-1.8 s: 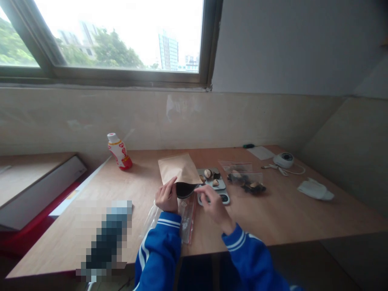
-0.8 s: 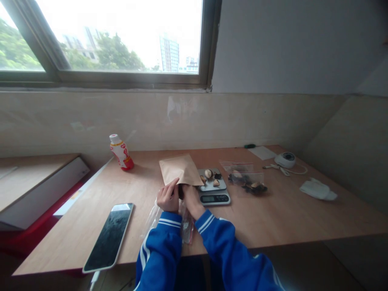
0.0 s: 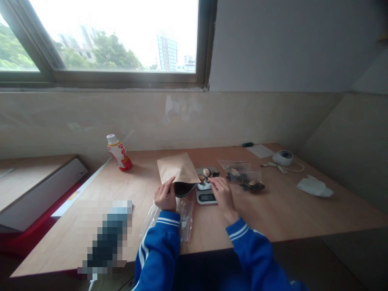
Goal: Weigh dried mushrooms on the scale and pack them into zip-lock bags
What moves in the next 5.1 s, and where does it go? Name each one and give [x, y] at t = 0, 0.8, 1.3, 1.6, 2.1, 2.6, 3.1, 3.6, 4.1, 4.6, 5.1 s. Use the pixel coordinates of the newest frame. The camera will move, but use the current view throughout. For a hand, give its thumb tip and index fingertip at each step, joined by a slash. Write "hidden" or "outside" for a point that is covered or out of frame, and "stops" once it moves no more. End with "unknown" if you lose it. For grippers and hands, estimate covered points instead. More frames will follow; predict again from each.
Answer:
clear zip-lock bag: hidden hidden hidden hidden hidden hidden hidden hidden hidden [183, 211] [193, 197]
small brown dried mushroom piece: [207, 180] [215, 183] stops
dark dried mushroom piece: hidden hidden hidden [200, 188] [208, 183] stops
left hand: [171, 183]/[174, 178] [171, 183]/[174, 178] [170, 183]/[173, 178] [170, 183]/[172, 177] [171, 183]/[173, 178] [171, 183]/[173, 178] [171, 183]/[173, 178] [171, 183]/[173, 178] [171, 183]/[173, 178] [164, 187]/[167, 177] [194, 209]/[199, 195]
right hand: [213, 182]/[207, 180] [183, 194]/[177, 188] [184, 196]/[175, 196] [206, 195]/[199, 195] [215, 189]/[209, 185] [217, 189]/[212, 183] [188, 226]/[179, 226] [222, 194]/[213, 186] [222, 191]/[215, 184] [188, 220]/[191, 217] [204, 209]/[201, 210]

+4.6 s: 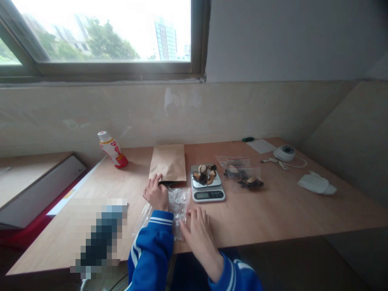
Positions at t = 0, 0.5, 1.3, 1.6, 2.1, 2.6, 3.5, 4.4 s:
clear zip-lock bag: [178, 210] [186, 197] [190, 182] [188, 184] stops
small brown dried mushroom piece: [210, 180] [210, 180] [210, 180] [210, 180] [210, 176] [197, 177] hidden [185, 187]
left hand: [159, 185]/[161, 175] [187, 210]/[192, 195] [177, 188]/[175, 185] [176, 192]/[173, 188] [178, 191]/[174, 187] [181, 191]/[178, 184] [177, 192]/[172, 186] [178, 192]/[173, 187]
right hand: [183, 219]/[186, 215] [196, 210]/[193, 211] [216, 173]/[213, 168] [213, 178]/[210, 173] [215, 176]/[212, 176] [205, 175]/[201, 174] [204, 181]/[200, 177] [196, 179]/[193, 176]

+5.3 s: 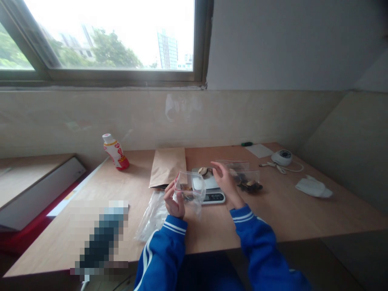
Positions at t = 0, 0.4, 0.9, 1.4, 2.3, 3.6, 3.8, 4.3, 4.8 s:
clear zip-lock bag: [190, 188] [191, 188] [189, 190] [189, 189] [190, 190] [206, 198] [205, 199] [208, 202] [210, 204]
round pale dried mushroom: [202, 171] [203, 172] [183, 179] [181, 184] [180, 184] [202, 198] [201, 197] [201, 199] [205, 201]
small dark dried mushroom: hidden hidden hidden [213, 173] [194, 187] hidden hidden hidden hidden
left hand: [179, 194]/[175, 189] [180, 195]/[175, 189] [179, 193]/[175, 189] [177, 193]/[174, 190] [178, 194]/[175, 191] [187, 191]/[190, 189] [185, 191]/[191, 189] [187, 186]/[190, 189] [194, 188]/[195, 188]
right hand: [213, 169]/[209, 163] [204, 176]/[203, 170] [195, 173]/[199, 157] [213, 176]/[209, 171] [197, 189]/[194, 183] [224, 189]/[223, 190] [224, 191]/[222, 190] [229, 193]/[225, 192] [232, 195]/[231, 194]

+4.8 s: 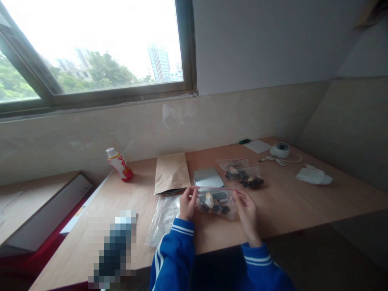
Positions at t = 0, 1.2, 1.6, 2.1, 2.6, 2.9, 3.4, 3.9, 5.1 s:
left hand: [197, 190]/[198, 190] [199, 190]/[200, 190] [200, 190]/[199, 190] [201, 191]/[200, 192] [202, 192]/[200, 189] [203, 193]/[202, 193] [204, 195]/[202, 195] [205, 196]/[203, 193] [206, 197]/[203, 198]
right hand: [234, 192]/[234, 191] [234, 192]/[235, 191] [233, 194]/[229, 193] [234, 195]/[231, 194] [231, 196]/[230, 189] [229, 197]/[227, 195] [232, 197]/[231, 195] [228, 197]/[228, 192] [225, 200]/[225, 199]

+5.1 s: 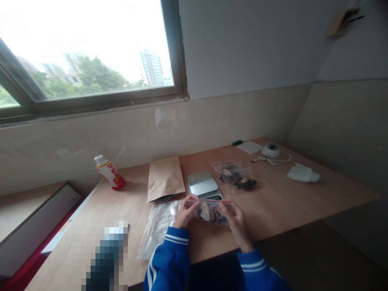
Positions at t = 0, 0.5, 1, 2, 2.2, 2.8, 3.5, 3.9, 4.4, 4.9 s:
clear zip-lock bag: [210, 213] [208, 213] [209, 213] [207, 214] [207, 214] [207, 215] [205, 215] [205, 216] [207, 214] [243, 193]
round pale dried mushroom: [206, 212] [204, 213] [203, 213] [204, 215] [203, 214] [203, 216] [203, 217] [202, 217] [200, 215] [239, 193]
left hand: [201, 202]/[198, 203] [202, 203]/[200, 204] [202, 202]/[200, 204] [206, 205]/[204, 207] [206, 204]/[204, 204] [205, 204]/[203, 205] [207, 204]/[206, 206] [206, 204]/[205, 206] [197, 198]/[200, 197] [176, 196]/[183, 194]
right hand: [220, 204]/[220, 203] [215, 204]/[214, 204] [215, 203]/[215, 205] [213, 205]/[212, 206] [212, 206]/[211, 204] [211, 205]/[211, 206] [208, 205]/[209, 207] [208, 205]/[208, 207] [216, 200]/[209, 196] [247, 172]/[253, 165]

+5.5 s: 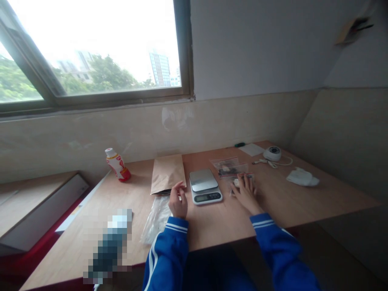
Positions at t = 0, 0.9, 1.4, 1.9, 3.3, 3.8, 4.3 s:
brown kraft paper pouch: [168, 174] [174, 174] [178, 179] [179, 175] [175, 175] stops
left hand: [179, 190]/[182, 184] [170, 178]/[172, 173] [181, 188]/[183, 182] [180, 184]/[181, 179] [172, 185]/[172, 181] [172, 186]/[173, 182] [173, 188]/[175, 184]
right hand: [233, 186]/[239, 176] [182, 200]/[175, 197] unknown

